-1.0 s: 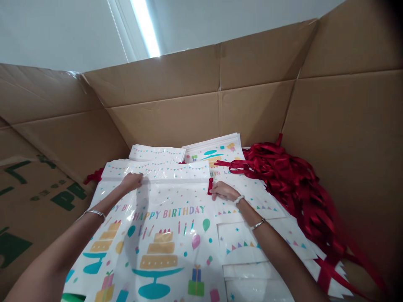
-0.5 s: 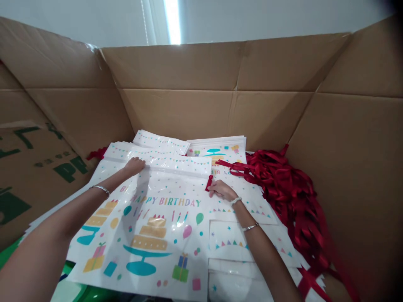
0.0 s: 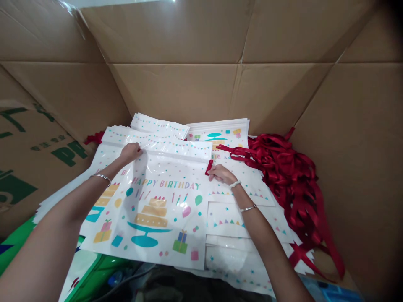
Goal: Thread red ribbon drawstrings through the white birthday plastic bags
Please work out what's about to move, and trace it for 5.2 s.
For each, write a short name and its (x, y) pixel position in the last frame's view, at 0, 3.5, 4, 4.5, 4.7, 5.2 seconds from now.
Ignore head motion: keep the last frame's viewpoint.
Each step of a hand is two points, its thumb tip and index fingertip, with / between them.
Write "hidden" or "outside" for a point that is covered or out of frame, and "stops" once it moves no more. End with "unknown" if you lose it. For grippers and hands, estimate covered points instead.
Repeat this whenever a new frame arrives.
white birthday bag with red ribbon drawstring: (157, 204) (156, 203) (158, 204) (173, 205) (186, 205) (185, 204)

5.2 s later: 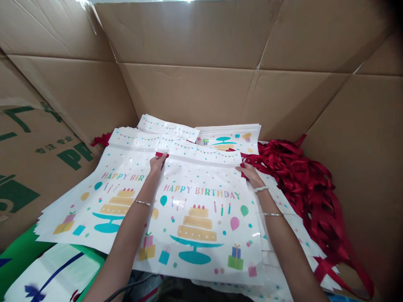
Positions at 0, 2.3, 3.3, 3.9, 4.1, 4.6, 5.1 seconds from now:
right hand: (235, 168)/(236, 166) (235, 169)/(238, 166) (240, 165)/(241, 165) (241, 174)/(240, 167) (241, 175)/(240, 169) (243, 176)/(239, 169) (241, 168)/(242, 170)

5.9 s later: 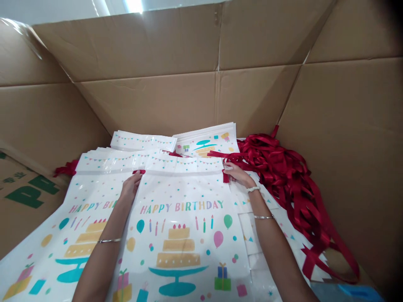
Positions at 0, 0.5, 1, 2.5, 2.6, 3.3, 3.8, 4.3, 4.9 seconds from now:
left hand: (141, 173)/(142, 175) (150, 178)/(147, 177) (153, 175)/(148, 176) (140, 171)/(142, 174) (139, 172)/(141, 174) (136, 173)/(136, 174) (136, 174)/(136, 175) (134, 174)/(134, 175) (129, 172)/(137, 175)

